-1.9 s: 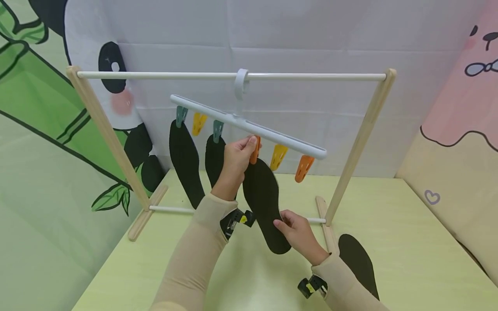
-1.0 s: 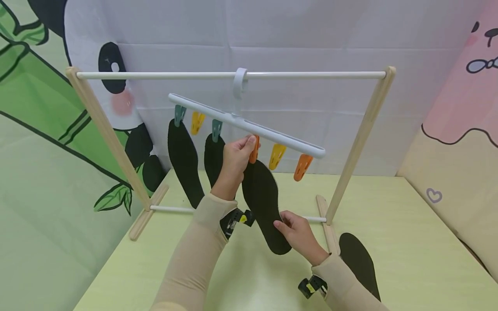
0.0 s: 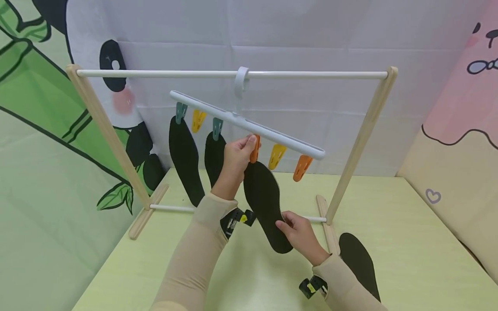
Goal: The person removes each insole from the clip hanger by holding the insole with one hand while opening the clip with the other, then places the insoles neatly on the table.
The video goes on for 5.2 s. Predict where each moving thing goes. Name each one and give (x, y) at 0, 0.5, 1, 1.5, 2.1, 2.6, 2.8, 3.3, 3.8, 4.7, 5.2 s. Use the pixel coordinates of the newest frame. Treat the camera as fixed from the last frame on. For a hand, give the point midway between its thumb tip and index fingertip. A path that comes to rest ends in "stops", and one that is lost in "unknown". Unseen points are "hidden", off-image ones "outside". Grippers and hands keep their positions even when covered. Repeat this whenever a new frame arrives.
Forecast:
black insole: (265, 206) (266, 207) (267, 208) (266, 209) (268, 210) (271, 210) (271, 209) (280, 211) (284, 213) (302, 217) (318, 224)
right hand: (269, 222) (269, 222) (269, 223) (269, 224) (271, 224) (274, 224) (274, 225) (282, 227) (286, 229) (303, 233) (318, 239)

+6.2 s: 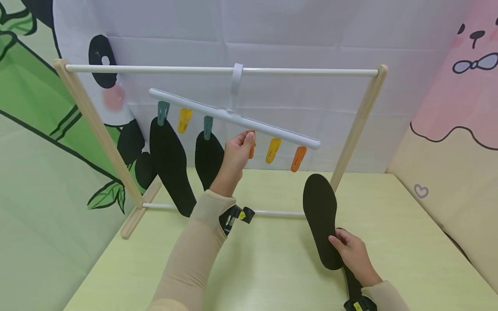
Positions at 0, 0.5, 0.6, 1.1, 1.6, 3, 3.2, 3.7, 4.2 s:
black insole: (322, 220) (325, 221) (326, 222) (331, 227) (335, 231) (351, 240) (352, 241) (357, 243) hidden
right hand: (321, 236) (324, 236) (325, 236) (328, 241) (334, 245) (349, 252) (351, 253) (356, 252) unknown

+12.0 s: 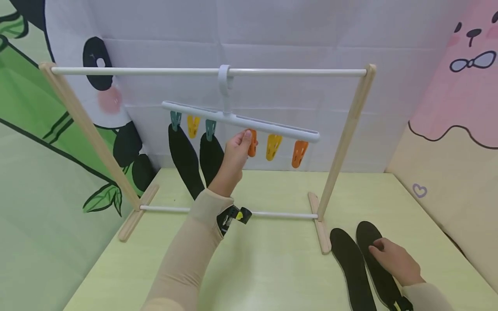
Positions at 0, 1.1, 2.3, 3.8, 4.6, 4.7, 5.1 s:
pale blue clip hanger: (236, 120) (245, 121) (253, 123) (260, 117) (286, 119) stops
black insole: (212, 164) (212, 164) (212, 164) (246, 192) (271, 203) stops
left hand: (246, 133) (254, 134) (226, 122) (229, 129) (252, 133) (253, 132) (256, 134)

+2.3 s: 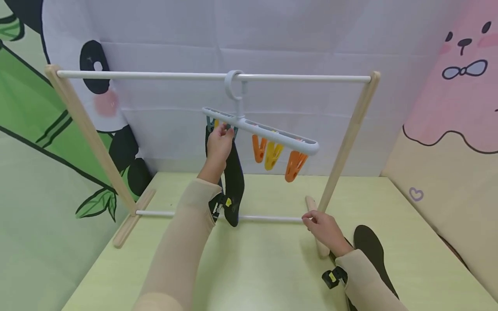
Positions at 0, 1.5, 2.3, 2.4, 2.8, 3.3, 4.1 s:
pale blue clip hanger: (251, 127) (258, 121) (283, 123) stops
black insole: (234, 181) (244, 195) (269, 206) (267, 208) (267, 208) (267, 209) (269, 212)
left hand: (223, 126) (227, 133) (250, 136) (250, 136) (254, 138) stops
right hand: (296, 218) (286, 220) (280, 210) (278, 211) (270, 220) (269, 216) (269, 204)

